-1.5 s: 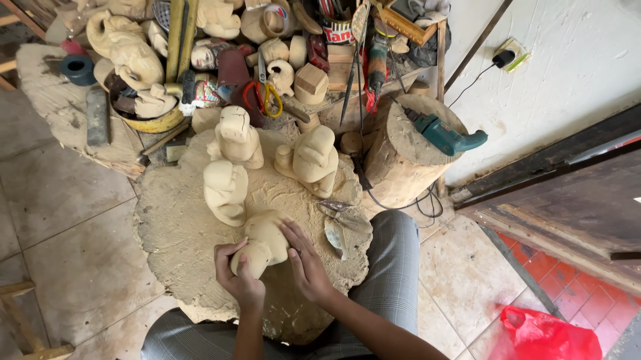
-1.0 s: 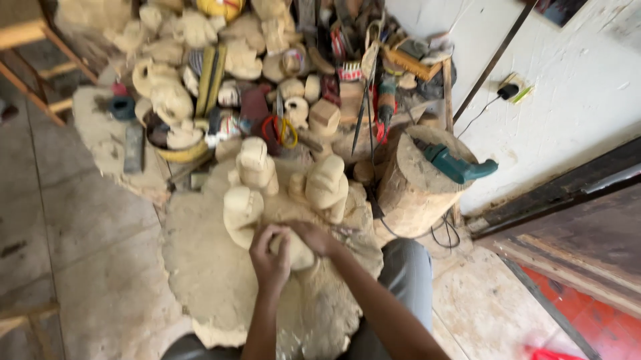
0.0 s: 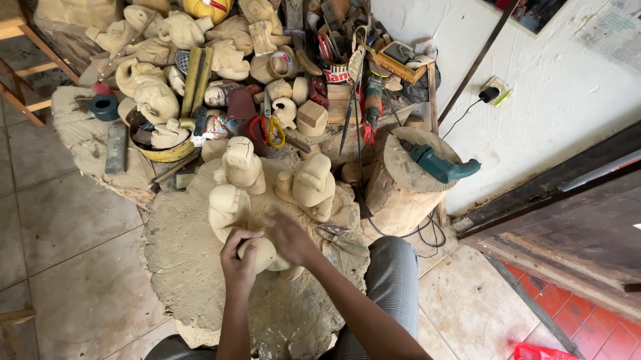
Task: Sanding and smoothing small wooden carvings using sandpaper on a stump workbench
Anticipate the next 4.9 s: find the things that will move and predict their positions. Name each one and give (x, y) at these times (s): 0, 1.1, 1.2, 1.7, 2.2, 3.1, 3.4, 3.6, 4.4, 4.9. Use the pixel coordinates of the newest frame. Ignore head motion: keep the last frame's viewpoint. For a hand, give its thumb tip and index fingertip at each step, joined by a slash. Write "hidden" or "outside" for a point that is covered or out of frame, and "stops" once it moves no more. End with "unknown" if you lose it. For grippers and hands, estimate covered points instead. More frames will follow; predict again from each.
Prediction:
pale wooden figurine carving: (265, 254) (256, 252) (258, 254) (255, 249) (253, 249) (255, 247) (264, 251) (256, 251) (263, 248) (256, 252)
left hand: (254, 243)/(260, 238) (232, 250)/(237, 246) (229, 251)/(235, 246) (235, 248)/(243, 241) (232, 245)/(243, 240) (237, 246)/(245, 239) (236, 245)/(245, 239) (238, 249)/(243, 243) (239, 245)/(247, 238) (235, 254)/(241, 245)
right hand: (262, 226)/(261, 216) (261, 228)/(256, 212) (254, 215)/(250, 208) (264, 226)/(265, 210) (264, 227)/(264, 205) (259, 227)/(266, 201) (256, 208)/(263, 192) (261, 226)/(267, 201) (264, 216)/(274, 193) (251, 230)/(262, 198)

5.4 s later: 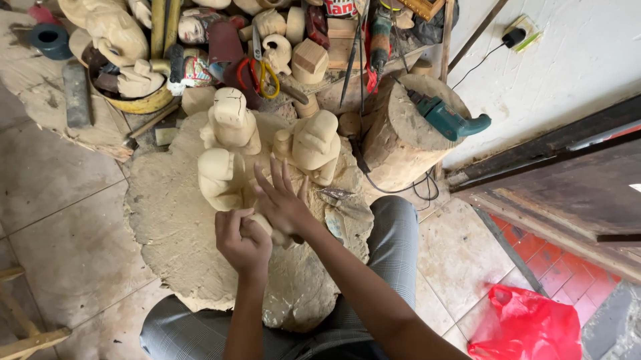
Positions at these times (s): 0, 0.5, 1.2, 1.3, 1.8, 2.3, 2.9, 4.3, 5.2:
pale wooden figurine carving: (264, 226) (263, 224) (272, 223) (272, 225) (266, 226) (279, 222) (260, 192) (273, 201) (297, 216)
pale square sandpaper piece: hidden hidden (309, 245) (301, 259) stops
left hand: (241, 220)/(254, 215) (237, 223)/(249, 218) (241, 222)/(248, 219) (241, 223)/(247, 219) (242, 222)/(246, 218) (281, 212)/(270, 203) (266, 179)/(247, 177) (280, 203)/(252, 180) (312, 243)/(289, 211)
right hand: (253, 189)/(254, 165) (264, 194)/(263, 166) (305, 210)/(310, 186) (303, 221)/(311, 189) (291, 219)/(281, 195) (294, 195)/(282, 186) (281, 180)/(266, 169) (277, 205)/(281, 181) (304, 217)/(302, 190)

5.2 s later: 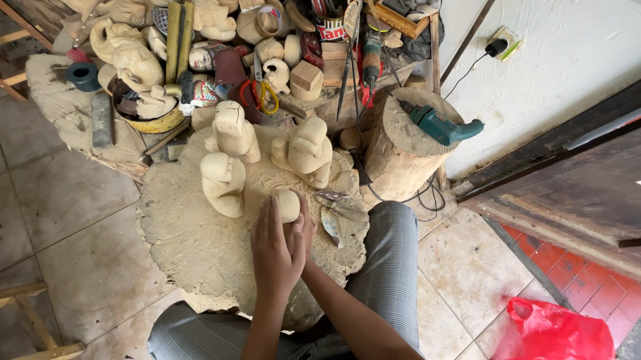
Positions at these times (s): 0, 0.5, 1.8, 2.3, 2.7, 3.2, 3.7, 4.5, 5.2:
pale wooden figurine carving: (287, 208) (286, 207) (285, 207) (286, 203) (275, 204) (278, 205) (273, 211) (277, 218) (278, 219)
folded brown sandpaper strip with pale backing: (332, 226) (332, 226) (332, 226) (332, 226) (332, 226) (332, 226) (331, 221) (291, 194) (300, 171)
left hand: (298, 228)/(276, 199) (293, 232)/(273, 202) (287, 228)/(272, 196) (276, 187)/(289, 178) (272, 205)/(263, 183) (273, 193)/(261, 180) (250, 178)/(253, 173) (268, 188)/(274, 180) (257, 201)/(265, 197)
right hand: (297, 212)/(294, 187) (291, 211)/(292, 194) (295, 213)/(291, 194) (304, 205)/(293, 186) (296, 176)/(280, 174) (328, 205)/(329, 203) (329, 215)/(329, 214) (299, 190)/(292, 183) (312, 182)/(308, 175)

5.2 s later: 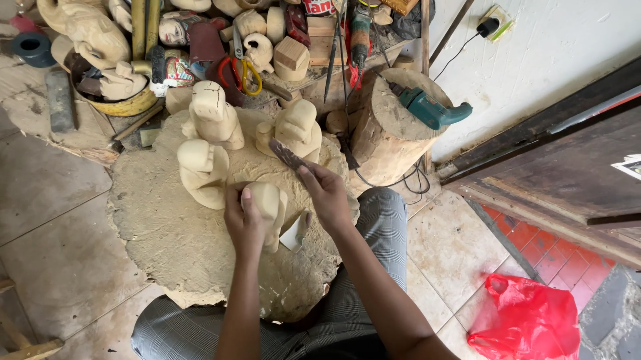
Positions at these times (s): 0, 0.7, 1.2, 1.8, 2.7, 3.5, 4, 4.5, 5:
pale wooden figurine carving: (266, 210) (265, 193) (262, 192) stops
folded brown sandpaper strip with pale backing: (288, 158) (269, 160) (261, 161) (269, 161) (264, 159) (261, 158) (266, 159) (266, 157) (261, 156)
left hand: (243, 191)/(251, 186) (255, 188)/(254, 172) (256, 188)/(256, 176) (255, 189)/(255, 179) (256, 189)/(255, 179) (255, 191)/(253, 182) (257, 190)/(254, 182) stops
right hand: (302, 169)/(297, 162) (293, 185)/(285, 153) (272, 185)/(263, 171) (281, 187)/(272, 173) (278, 185)/(268, 172) (275, 186)/(265, 173) (278, 189)/(268, 175) (280, 186)/(270, 172) (275, 181)/(263, 170)

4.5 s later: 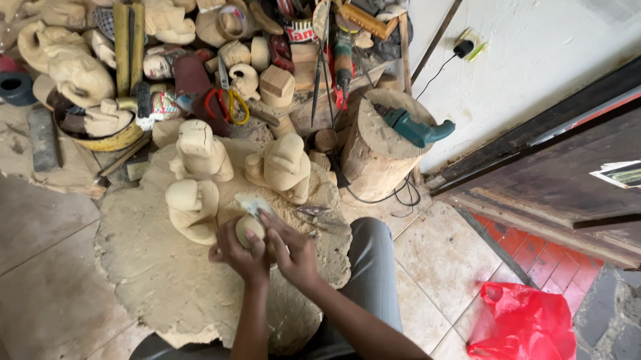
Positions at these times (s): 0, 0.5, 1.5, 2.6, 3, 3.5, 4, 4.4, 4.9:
folded brown sandpaper strip with pale backing: (254, 205) (250, 205) (248, 202) (241, 203) (238, 200) (242, 200) (251, 207) (250, 205) (256, 203)
right hand: (270, 230)/(260, 217) (265, 226)/(252, 216) (256, 215)/(246, 208) (256, 222)/(245, 212) (250, 216)/(239, 206) (257, 218)/(246, 207) (266, 233)/(253, 220) (265, 230)/(254, 216) (269, 229)/(259, 218)

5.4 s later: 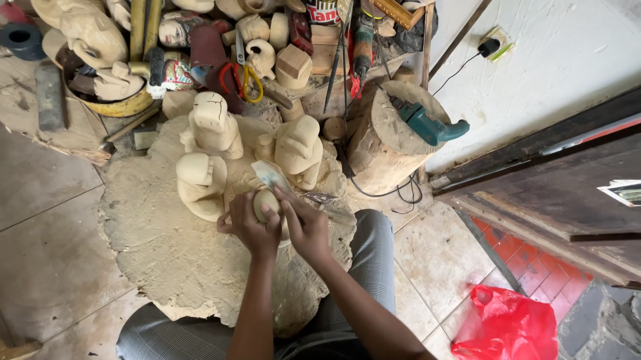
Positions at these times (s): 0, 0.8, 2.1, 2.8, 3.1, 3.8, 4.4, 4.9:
pale wooden figurine carving: (266, 207) (267, 205) (269, 204) (269, 204) (271, 206) (270, 218) (272, 223) (268, 224)
folded brown sandpaper strip with pale backing: (270, 177) (258, 175) (276, 180) (262, 169) (289, 201) (293, 199) (298, 194) (304, 197)
left hand: (267, 203)/(263, 194) (261, 204)/(264, 193) (266, 201)/(264, 192) (266, 200)/(264, 190) (266, 201)/(264, 192) (262, 204)/(257, 195) (265, 195)/(272, 190) (247, 193)/(247, 182)
right hand: (282, 201)/(272, 187) (267, 181)/(258, 174) (288, 201)/(279, 188) (272, 184)/(264, 176) (298, 229)/(288, 221) (312, 199)/(303, 199) (306, 204)/(305, 201) (317, 191)/(317, 192)

